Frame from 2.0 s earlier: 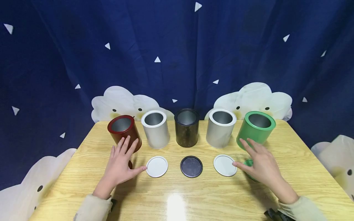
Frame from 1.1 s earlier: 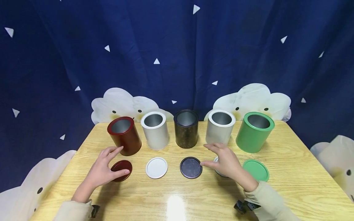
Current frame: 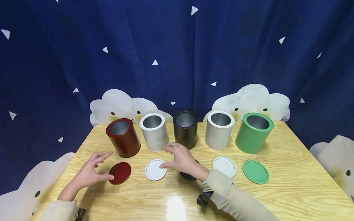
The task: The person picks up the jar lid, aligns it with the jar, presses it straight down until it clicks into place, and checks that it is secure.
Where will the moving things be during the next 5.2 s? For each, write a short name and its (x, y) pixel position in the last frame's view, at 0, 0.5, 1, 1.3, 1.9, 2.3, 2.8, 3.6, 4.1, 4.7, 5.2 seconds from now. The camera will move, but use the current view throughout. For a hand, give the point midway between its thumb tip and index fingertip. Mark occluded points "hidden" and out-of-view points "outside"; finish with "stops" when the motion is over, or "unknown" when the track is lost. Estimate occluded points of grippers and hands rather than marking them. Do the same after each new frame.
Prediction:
dark red round lid: (119, 173) (119, 173) (119, 173) (119, 173) (119, 173) (119, 173) (123, 170) (121, 166) (120, 162) (119, 159) (118, 156)
left hand: (116, 164) (113, 165) (112, 168) (114, 169) (117, 174) (117, 174) (118, 174) (116, 170) (114, 167) (113, 163) (111, 160)
right hand: (162, 158) (149, 160) (139, 164) (134, 167) (133, 171) (131, 173) (129, 173) (127, 168) (127, 164) (126, 160) (126, 157)

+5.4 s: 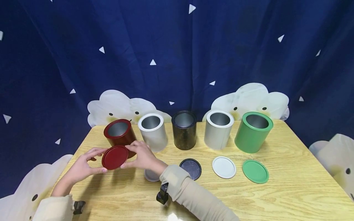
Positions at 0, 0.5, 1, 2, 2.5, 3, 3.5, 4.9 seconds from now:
dark red round lid: (115, 157) (114, 151) (112, 142) (115, 127) stops
left hand: (110, 159) (108, 153) (106, 144) (109, 129) (112, 130) stops
right hand: (125, 156) (124, 149) (122, 141) (123, 127) (125, 127) stops

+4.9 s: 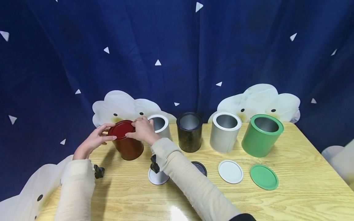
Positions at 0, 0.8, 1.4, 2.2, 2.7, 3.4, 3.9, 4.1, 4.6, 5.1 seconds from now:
left hand: (117, 131) (117, 131) (118, 131) (117, 129) (118, 130) (124, 139) (132, 149) (136, 152) (144, 160) (149, 169)
right hand: (130, 130) (130, 129) (130, 130) (130, 128) (132, 129) (141, 136) (148, 144) (152, 147) (161, 156) (166, 166)

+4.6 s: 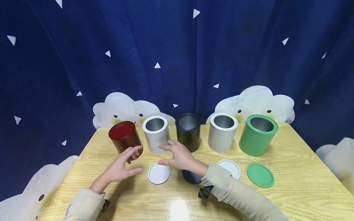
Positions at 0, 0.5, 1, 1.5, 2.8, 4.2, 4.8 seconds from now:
white round lid: (159, 173) (159, 173) (159, 173) (159, 173) (158, 173) (157, 167) (157, 163)
left hand: (144, 159) (149, 168) (151, 170) (152, 172) (154, 172) (153, 167) (152, 163)
right hand: (161, 155) (166, 165) (168, 169) (169, 172) (166, 173) (166, 166) (166, 161)

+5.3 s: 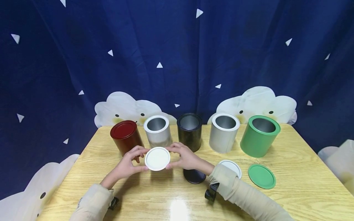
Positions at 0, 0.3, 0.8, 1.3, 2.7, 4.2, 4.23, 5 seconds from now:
white round lid: (158, 158) (157, 155) (157, 148) (157, 142) (153, 128) (155, 120) (155, 120) (156, 122)
left hand: (151, 159) (151, 156) (151, 150) (151, 143) (148, 129) (150, 120) (150, 120) (151, 123)
right hand: (167, 158) (167, 155) (167, 149) (166, 143) (163, 128) (163, 119) stops

